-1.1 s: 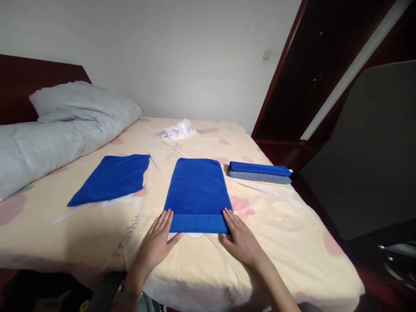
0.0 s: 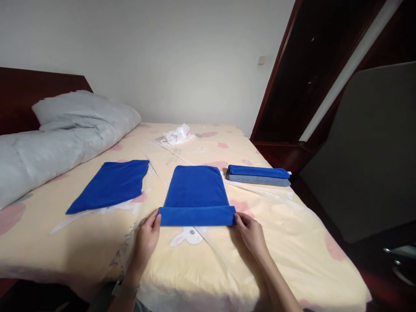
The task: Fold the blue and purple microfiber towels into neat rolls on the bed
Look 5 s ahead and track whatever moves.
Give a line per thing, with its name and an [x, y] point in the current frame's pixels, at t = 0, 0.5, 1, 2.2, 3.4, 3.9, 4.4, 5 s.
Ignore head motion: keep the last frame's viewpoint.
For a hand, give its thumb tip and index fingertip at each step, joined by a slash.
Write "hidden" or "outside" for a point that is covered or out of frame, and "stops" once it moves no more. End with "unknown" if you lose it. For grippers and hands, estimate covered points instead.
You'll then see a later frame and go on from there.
blue microfiber towel: [196, 197] [198, 202] [197, 201] [199, 209] [198, 209] [198, 200] [199, 207] [198, 209]
left hand: [160, 216]/[160, 210] [165, 222]/[167, 217] [185, 239]/[184, 217] [165, 226]/[166, 218] [163, 233]/[172, 220] [167, 215]/[164, 206] [163, 215]/[162, 211] [176, 228]/[182, 210]
right hand: [236, 214]/[231, 215] [237, 221]/[234, 214] [217, 235]/[215, 215] [237, 225]/[236, 212] [233, 234]/[226, 219] [232, 211]/[233, 204] [235, 217]/[234, 213] [221, 231]/[215, 212]

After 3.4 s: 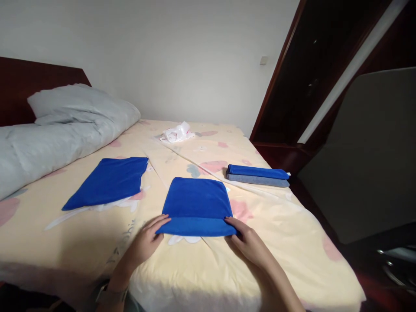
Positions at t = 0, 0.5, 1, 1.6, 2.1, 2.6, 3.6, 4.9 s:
blue microfiber towel: [198, 207] [198, 198] [198, 206] [197, 208] [200, 217] [202, 225] [208, 208] [264, 160]
left hand: [162, 231]/[171, 218] [166, 212]/[164, 203] [162, 213]/[161, 208] [174, 225]/[181, 208] [163, 215]/[163, 206] [168, 218]/[168, 208] [177, 201]/[173, 205] [238, 155]/[236, 154]
right hand: [232, 233]/[225, 218] [232, 210]/[233, 203] [235, 217]/[233, 212] [220, 230]/[214, 210] [239, 219]/[235, 210] [238, 232]/[236, 222] [237, 209]/[234, 206] [288, 157]/[287, 158]

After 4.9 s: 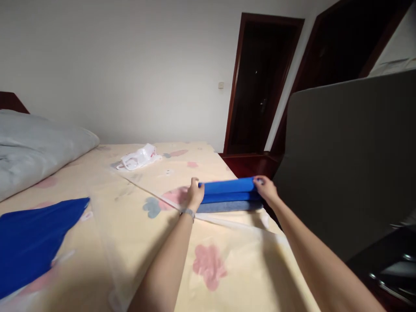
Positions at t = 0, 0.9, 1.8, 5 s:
blue microfiber towel: [229, 186] [226, 193] [222, 194] [222, 194]
blue microfiber towel: [34, 240] [34, 240] [34, 240] outside
left hand: [203, 182]/[200, 181] [203, 191]/[207, 189] [129, 256]/[136, 244] outside
right hand: [254, 177]/[254, 178] [248, 188]/[242, 185] [238, 247]/[229, 234] unknown

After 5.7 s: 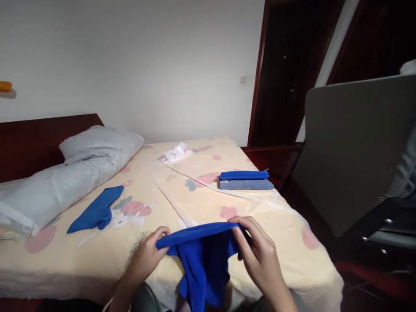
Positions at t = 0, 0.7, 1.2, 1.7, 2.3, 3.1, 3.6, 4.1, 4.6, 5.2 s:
blue microfiber towel: [203, 257] [173, 154] [186, 191] [196, 194] [180, 185] [181, 232] [187, 229] [189, 227] [187, 228] [188, 216]
left hand: [165, 243]/[169, 238] [141, 141]/[145, 144] [168, 197]/[169, 200] [182, 171]/[181, 172] [166, 179]/[166, 179] [153, 259]/[151, 258] [162, 269]/[158, 269] [162, 261]/[159, 263] [163, 282]/[174, 265] [162, 246]/[159, 257]
right hand: [238, 230]/[232, 223] [205, 135]/[204, 133] [213, 194]/[209, 195] [207, 168]/[209, 168] [209, 177]/[208, 173] [224, 256]/[225, 258] [227, 263]/[226, 268] [227, 258]/[229, 259] [222, 275]/[215, 263] [222, 240]/[224, 243]

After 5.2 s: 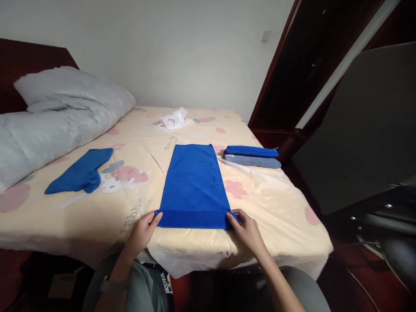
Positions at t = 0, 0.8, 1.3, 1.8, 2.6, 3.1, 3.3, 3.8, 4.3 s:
blue microfiber towel: [194, 186] [195, 185] [195, 185] [194, 185] [194, 176] [194, 187] stops
left hand: [161, 214]/[157, 224] [165, 207]/[161, 203] [163, 205]/[164, 203] [164, 223]/[174, 212] [162, 196]/[161, 200] [163, 202]/[161, 205] [167, 206]/[159, 212] [162, 209]/[155, 211] [174, 224]/[184, 209]
right hand: [228, 213]/[228, 214] [227, 205]/[227, 199] [229, 206]/[230, 203] [228, 219]/[218, 209] [224, 204]/[221, 202] [227, 202]/[229, 213] [224, 202]/[230, 214] [224, 206]/[229, 213] [223, 221]/[212, 206]

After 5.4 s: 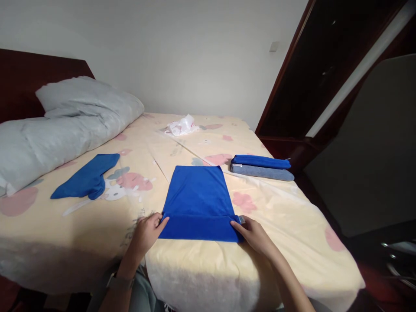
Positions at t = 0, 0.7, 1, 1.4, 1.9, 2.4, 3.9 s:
blue microfiber towel: [199, 204] [200, 204] [199, 202] [199, 194] [199, 205] [200, 207] [199, 211]
left hand: [167, 218]/[162, 223] [168, 224]/[168, 219] [166, 234]/[177, 222] [166, 216]/[163, 203] [165, 216]/[164, 207] [167, 222]/[170, 212] [164, 217]/[160, 217]
right hand: [232, 221]/[235, 227] [236, 223]/[233, 216] [234, 235]/[224, 223] [233, 211]/[230, 210] [236, 214]/[233, 218] [238, 226]/[234, 215] [238, 220]/[234, 210]

